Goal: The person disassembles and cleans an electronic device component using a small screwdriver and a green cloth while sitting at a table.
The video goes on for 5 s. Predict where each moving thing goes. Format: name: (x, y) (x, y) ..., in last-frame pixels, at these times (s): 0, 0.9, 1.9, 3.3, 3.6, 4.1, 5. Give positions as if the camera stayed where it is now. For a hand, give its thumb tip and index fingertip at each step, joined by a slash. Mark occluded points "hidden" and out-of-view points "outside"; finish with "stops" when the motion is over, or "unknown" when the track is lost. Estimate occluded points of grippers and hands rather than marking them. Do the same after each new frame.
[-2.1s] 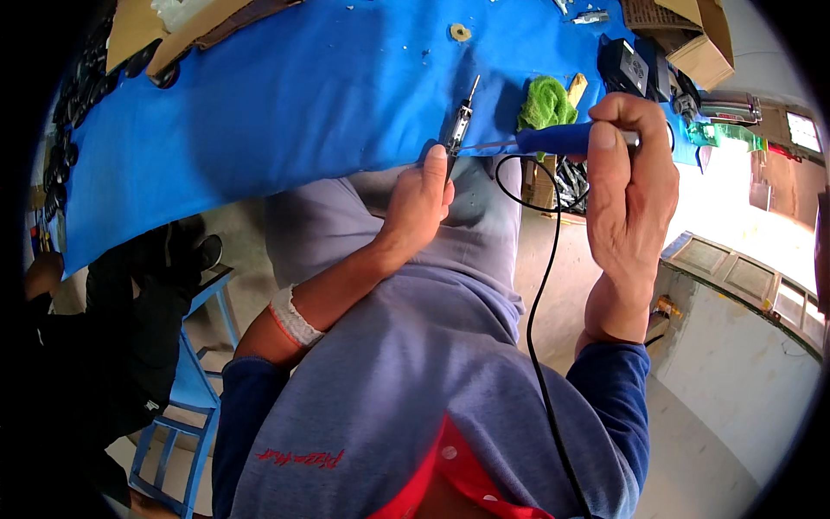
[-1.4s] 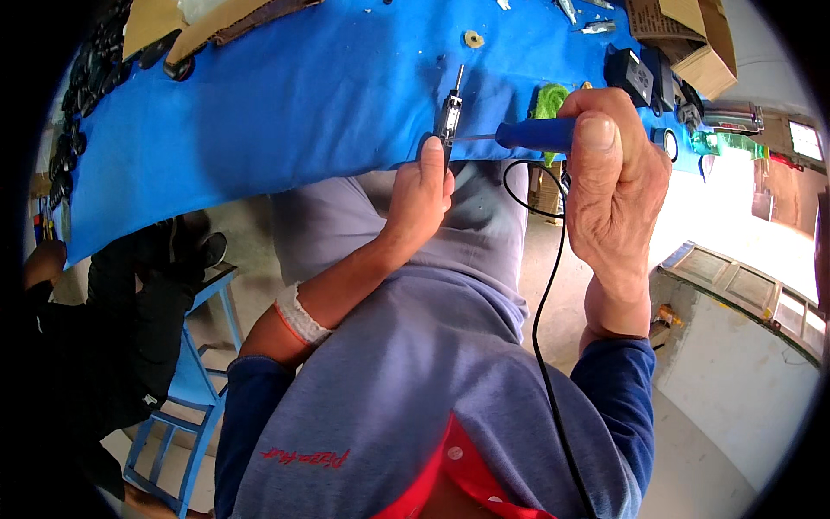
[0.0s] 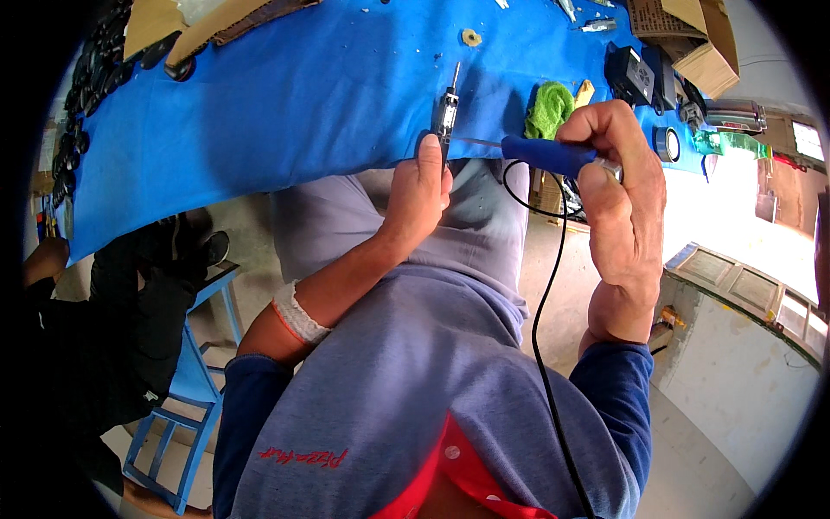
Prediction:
blue-handled screwdriver: (536, 153) (537, 135) (532, 133) (541, 130) (535, 147) (544, 158) (548, 166)
right hand: (591, 170)/(582, 142) (577, 122)/(581, 127) (573, 121)/(581, 119) (585, 125)/(596, 103) (580, 148)/(588, 132) (589, 169)/(600, 144) (580, 185)/(597, 171)

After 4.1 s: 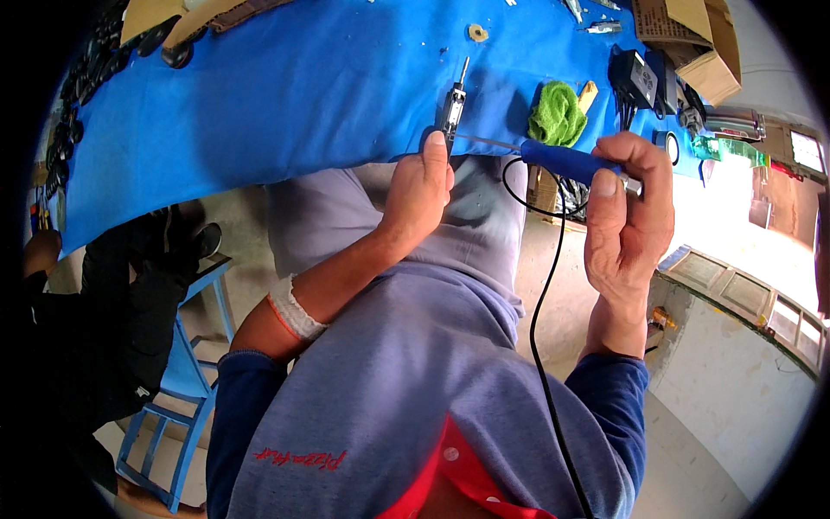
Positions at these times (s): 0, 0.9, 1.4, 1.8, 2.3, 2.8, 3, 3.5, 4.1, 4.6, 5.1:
right hand: (597, 172)/(607, 147) (587, 188)/(604, 174) (591, 186)/(607, 166) (580, 199)/(594, 161) (584, 196)/(606, 161) (603, 195)/(623, 159) (602, 198)/(623, 169) (615, 205)/(631, 182) (604, 210)/(616, 178) (607, 214)/(627, 180) (607, 213)/(615, 180)

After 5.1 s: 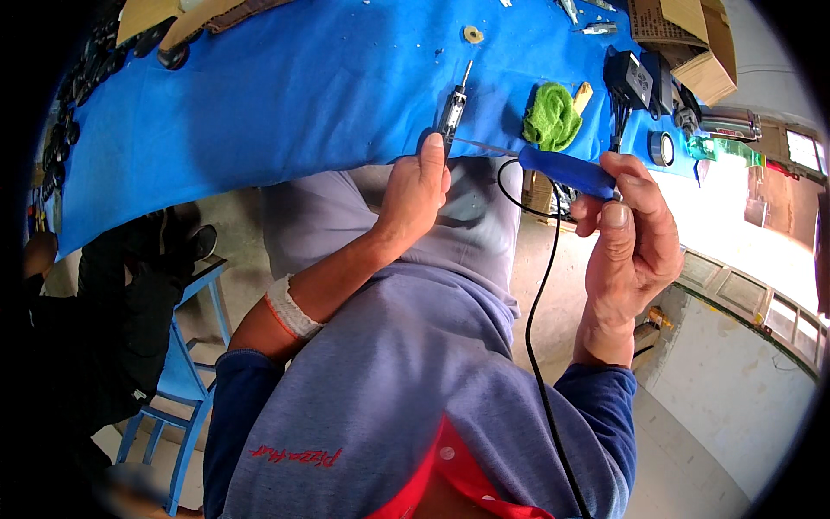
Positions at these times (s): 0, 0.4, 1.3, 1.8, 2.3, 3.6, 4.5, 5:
blue-handled screwdriver: (550, 165) (552, 170) (552, 159) (541, 175) (602, 188) (580, 238) (576, 241) (583, 213)
right hand: (604, 213)/(611, 181) (598, 209)/(629, 168) (598, 195)/(621, 159) (588, 219)/(599, 194) (660, 215)/(679, 179) (631, 255)/(642, 226) (627, 254)/(637, 226) (630, 238)/(643, 218)

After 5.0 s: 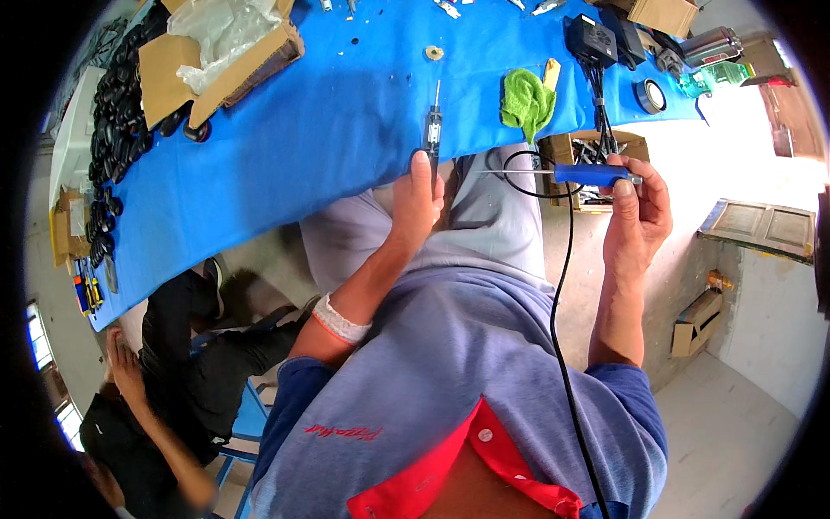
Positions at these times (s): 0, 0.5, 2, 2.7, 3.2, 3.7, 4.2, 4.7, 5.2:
blue-handled screwdriver: (571, 174) (540, 171) (530, 169) (514, 158) (511, 156) (512, 152) (509, 155) (512, 162) (529, 169)
black and silver device with metal shaft: (433, 132) (433, 131) (441, 132) (441, 131) (442, 130) (443, 129) (443, 130) (443, 133) (471, 129)
left hand: (416, 150)/(435, 192) (418, 150)/(435, 192) (426, 150)/(441, 194) (429, 151)/(446, 197) (430, 150)/(447, 197) (431, 151)/(447, 197) (429, 148)/(447, 197) (431, 150)/(447, 200) (460, 153)/(473, 194)
right hand: (621, 183)/(631, 161) (584, 193)/(606, 170) (567, 191)/(586, 169) (556, 171)/(574, 138) (556, 172)/(563, 146) (560, 166)/(578, 148) (562, 176)/(578, 142) (561, 182)/(577, 165) (591, 187)/(594, 167)

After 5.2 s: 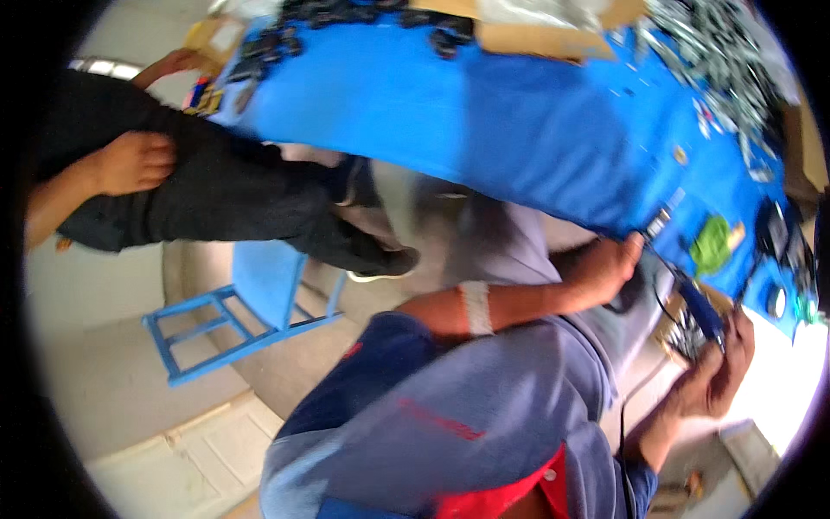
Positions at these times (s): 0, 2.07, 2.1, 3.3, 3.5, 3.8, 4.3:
black and silver device with metal shaft: (656, 226) (641, 216) stops
left hand: (638, 238)/(623, 276) (630, 223)/(615, 267) stops
right hand: (719, 340)/(730, 328) (701, 321)/(729, 301) (702, 319)/(729, 300) (704, 316)/(723, 302) (707, 317)/(734, 299) (708, 317)/(737, 299) (703, 314)/(729, 303)

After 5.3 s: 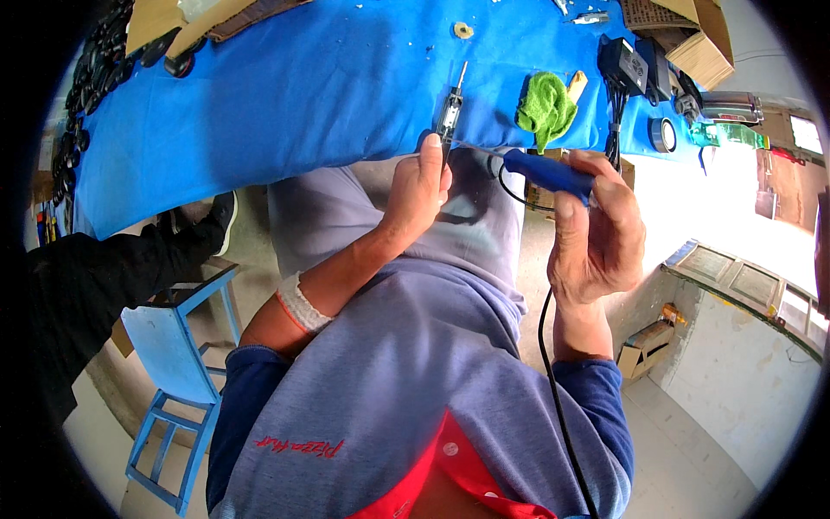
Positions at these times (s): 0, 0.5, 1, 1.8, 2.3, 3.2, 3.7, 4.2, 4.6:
blue-handled screwdriver: (533, 169) (587, 159) (583, 171) (559, 187) (558, 190) (555, 192) stops
right hand: (560, 193)/(586, 178) (642, 197)/(672, 177) (631, 203)/(655, 196) (597, 214)/(625, 207) (593, 215)/(622, 207) (594, 217)/(619, 210) (581, 221)/(613, 214) stops

